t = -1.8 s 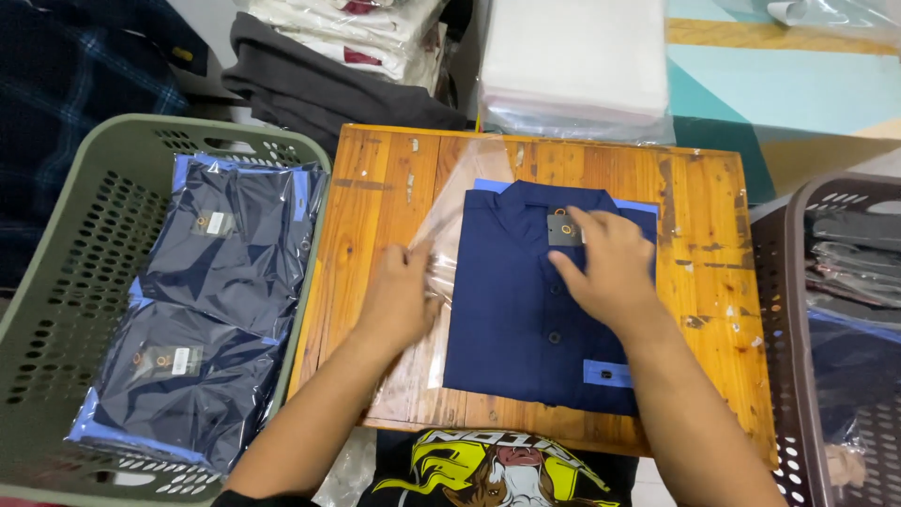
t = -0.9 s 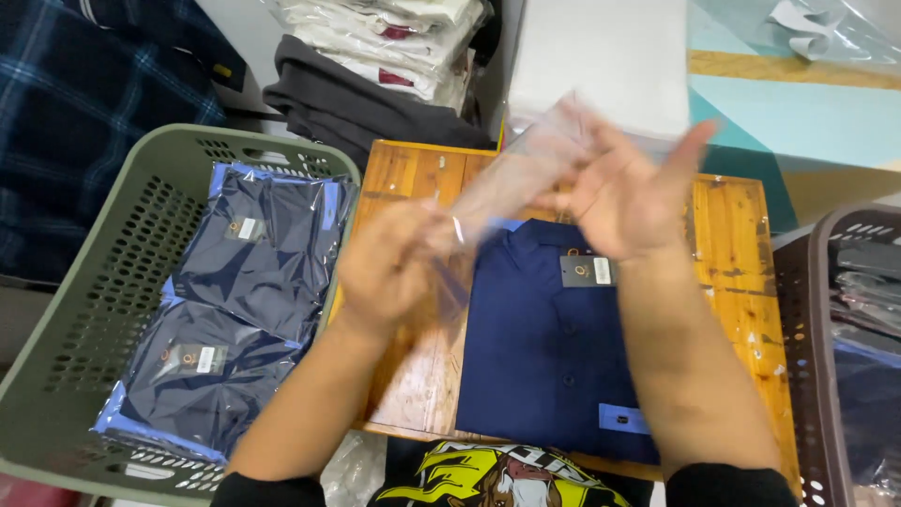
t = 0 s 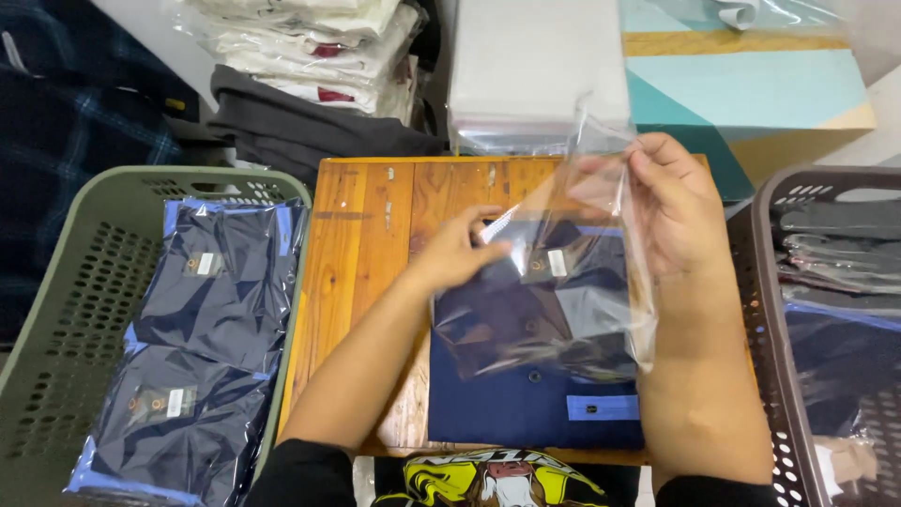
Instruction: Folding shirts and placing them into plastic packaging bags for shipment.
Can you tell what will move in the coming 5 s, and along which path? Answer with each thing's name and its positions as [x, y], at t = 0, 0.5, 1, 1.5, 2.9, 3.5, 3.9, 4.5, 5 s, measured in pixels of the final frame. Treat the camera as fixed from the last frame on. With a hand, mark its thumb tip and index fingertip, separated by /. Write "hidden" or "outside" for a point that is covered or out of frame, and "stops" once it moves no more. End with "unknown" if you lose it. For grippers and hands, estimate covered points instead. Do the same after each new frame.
folded navy and blue shirt: [535, 335] [535, 335] [535, 335] [535, 335] [535, 335] [527, 328] [543, 311] [561, 325] [570, 341]
clear plastic packaging bag: [563, 261] [562, 265] [529, 218] [602, 155] [524, 156] [501, 149] [511, 139] [528, 144] [498, 160]
left hand: [505, 250]/[496, 212] [477, 268]/[460, 249] [450, 103]/[454, 107] [535, 199]/[498, 172] [427, 220]/[438, 223] [448, 259]/[437, 190] [455, 250]/[443, 199] [496, 221]/[471, 180] [456, 260]/[431, 225]
right hand: [637, 160]/[632, 160] [690, 185]/[686, 186] [632, 221]/[640, 203] [573, 216]/[582, 211] [594, 274]/[657, 226] [601, 240]/[616, 228] [574, 232]/[582, 209] [493, 278]/[520, 244] [546, 296]/[564, 314]

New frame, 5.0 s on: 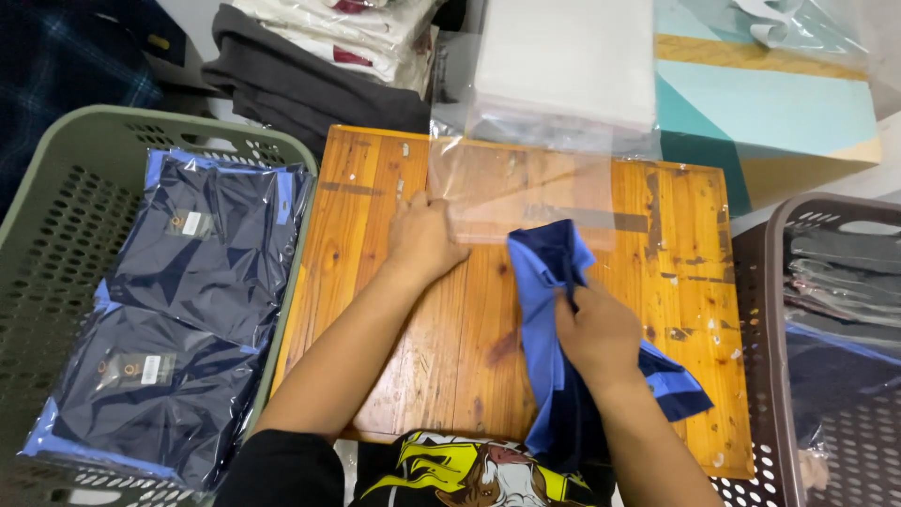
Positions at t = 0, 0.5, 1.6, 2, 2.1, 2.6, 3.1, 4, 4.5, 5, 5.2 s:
folded navy and blue shirt: [577, 341] [582, 348] [567, 351] [529, 318] [528, 314] [531, 309] [529, 307] [534, 306] [534, 306] [546, 330] [540, 333]
clear plastic packaging bag: [524, 148] [518, 156] [535, 161] [538, 159] [537, 159] [527, 161] [533, 165] [534, 176] [543, 179] [587, 212] [591, 216]
left hand: [468, 247]/[444, 208] [483, 256]/[489, 242] [516, 226]/[514, 225] [535, 241]/[533, 242] [537, 245]/[536, 248] [522, 251]/[523, 250] [495, 245]/[498, 230] [481, 231]/[437, 185] [488, 237]/[455, 210] [503, 245]/[493, 188] [486, 251]/[494, 198]
right hand: [557, 293]/[572, 312] [578, 296]/[587, 317] [553, 279]/[570, 299] [534, 244]/[552, 265] [534, 234]/[554, 259] [570, 258]/[571, 225] [585, 265]/[630, 279] [628, 241]/[634, 206] [589, 223]/[594, 210] [619, 261]/[630, 244] [614, 272]/[624, 261]

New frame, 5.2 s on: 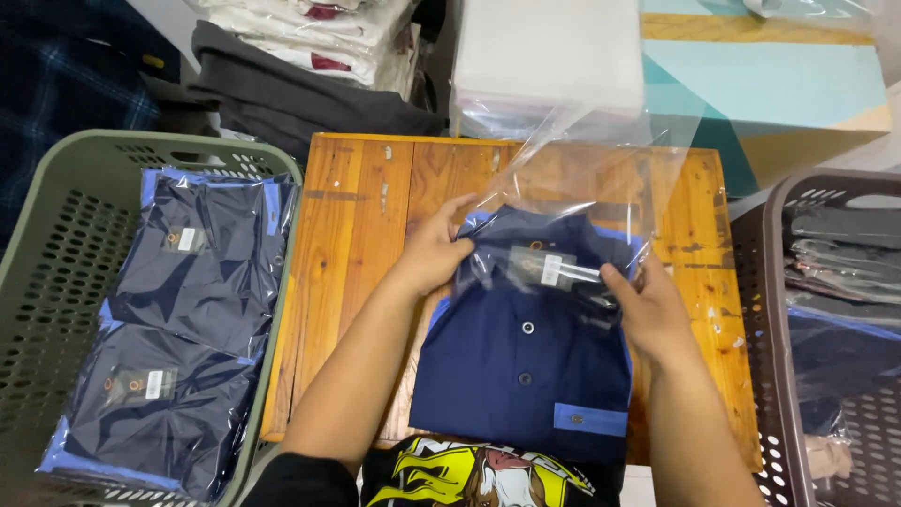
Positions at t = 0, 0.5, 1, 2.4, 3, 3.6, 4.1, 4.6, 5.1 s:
folded navy and blue shirt: [529, 331] [529, 331] [527, 327] [529, 350] [517, 337] [514, 302] [503, 281] [506, 290] [522, 306]
clear plastic packaging bag: [574, 208] [558, 209] [562, 213] [538, 285] [526, 273] [517, 255] [503, 241] [506, 250] [514, 257]
left hand: [470, 250]/[475, 196] [481, 252]/[454, 220] [476, 235]/[456, 215] [456, 363]/[449, 339] [436, 341]/[450, 329] [449, 320]/[438, 304] [438, 332]/[444, 305] [434, 266]/[406, 255] [416, 271]/[466, 270]
right hand: [600, 265]/[611, 252] [620, 253]/[614, 237] [627, 247]/[616, 235] [612, 367]/[606, 327] [595, 359]/[598, 332] [578, 324]/[595, 295] [486, 402]/[478, 365] [452, 397]/[468, 337] [502, 409]/[486, 352]

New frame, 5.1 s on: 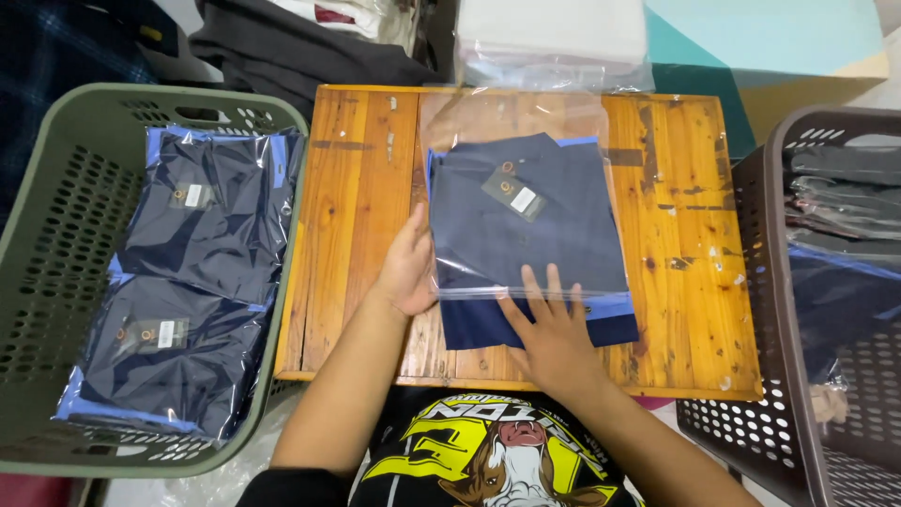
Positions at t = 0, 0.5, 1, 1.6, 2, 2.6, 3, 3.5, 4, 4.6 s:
folded navy and blue shirt: [529, 242] [515, 235] [505, 242] [503, 207] [498, 198] [500, 203] [502, 190] [504, 184] [494, 193] [498, 192]
clear plastic packaging bag: [521, 194] [514, 188] [509, 194] [504, 187] [500, 184] [502, 190] [503, 185] [504, 183] [495, 196] [498, 197]
left hand: [425, 207]/[473, 209] [444, 248]/[478, 234] [404, 256]/[463, 233] [435, 272]/[459, 246] [496, 291]/[481, 259] [505, 270]/[508, 272] [499, 278]/[504, 279] [503, 275]/[512, 265] [452, 289]/[457, 288] [458, 292]/[469, 289]
right hand: [510, 348]/[494, 291] [565, 315]/[518, 254] [516, 344]/[476, 286] [497, 297]/[490, 238] [521, 280]/[497, 225] [503, 289]/[479, 251] [511, 277]/[486, 220] [530, 260]/[500, 220] [487, 297]/[477, 253] [473, 288]/[462, 247]

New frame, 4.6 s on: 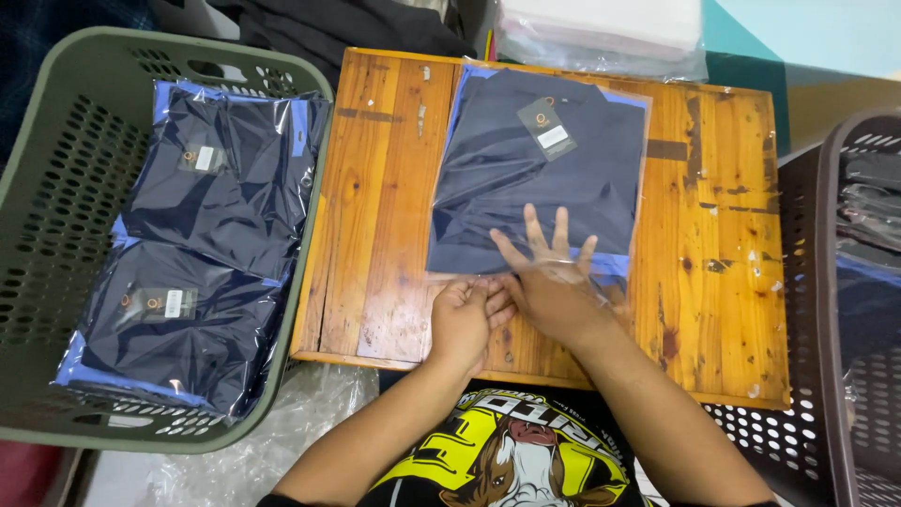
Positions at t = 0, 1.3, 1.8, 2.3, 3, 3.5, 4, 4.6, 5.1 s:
folded navy and blue shirt: [539, 177] [536, 184] [536, 195] [536, 199] [519, 206] [533, 201] [600, 239] [538, 260] [535, 261]
clear plastic packaging bag: [539, 183] [537, 197] [538, 209] [536, 210] [521, 211] [535, 201] [614, 215] [540, 249] [537, 248]
thin adhesive backing strip: hidden hidden hidden hidden hidden hidden [678, 51] [561, 110] [573, 109]
left hand: [487, 280]/[499, 277] [425, 259]/[415, 224] [422, 265]/[426, 227] [420, 279]/[431, 255] [439, 202]/[448, 202] [459, 152]/[459, 141] [464, 103]/[466, 103] [460, 118]/[445, 112] [460, 115]/[463, 107]
right hand: [505, 277]/[495, 233] [621, 297]/[640, 267] [633, 287]/[650, 263] [630, 309]/[642, 278] [589, 332]/[572, 292] [588, 311]/[578, 279] [767, 238]/[752, 211] [649, 166]/[666, 170] [503, 110]/[499, 103]

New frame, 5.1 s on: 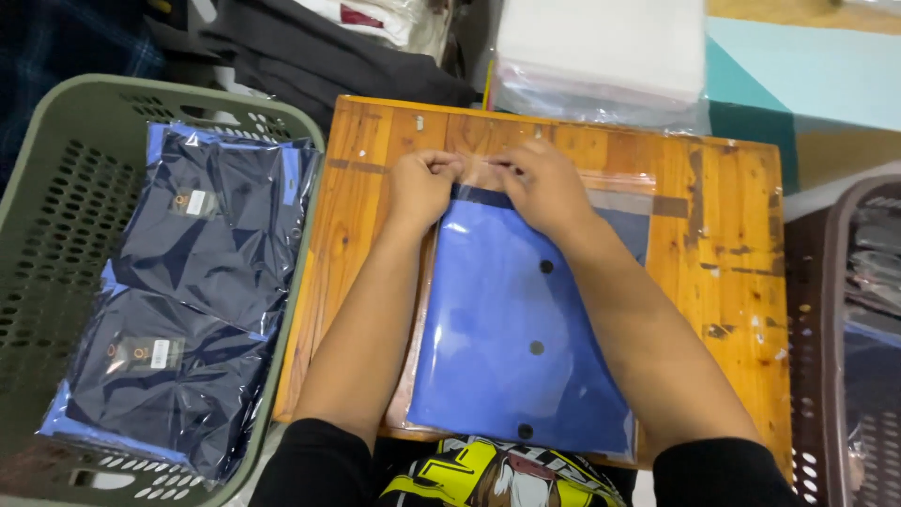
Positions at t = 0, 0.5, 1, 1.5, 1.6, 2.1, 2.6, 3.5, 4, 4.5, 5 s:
thin adhesive backing strip: [570, 173] [547, 170] [554, 170] [549, 168] [551, 169] [528, 146] [761, 141] [834, 131] stops
left hand: [455, 166]/[459, 157] [453, 168]/[463, 158] [451, 167]/[463, 155] [452, 166]/[462, 149] [455, 167]/[464, 150] [442, 164]/[444, 141] [436, 165]/[435, 138] [565, 212]/[559, 197] [555, 196]/[552, 141] [530, 190]/[536, 188] [522, 188]/[522, 183]
right hand: [498, 168]/[494, 161] [458, 161]/[457, 151] [468, 138]/[468, 135] [455, 154]/[465, 151] [455, 153]/[468, 152] [529, 119]/[535, 118] [892, 103]/[879, 92] [563, 175]/[562, 157] [564, 186]/[570, 178] [572, 204]/[572, 194] [596, 208]/[597, 189]

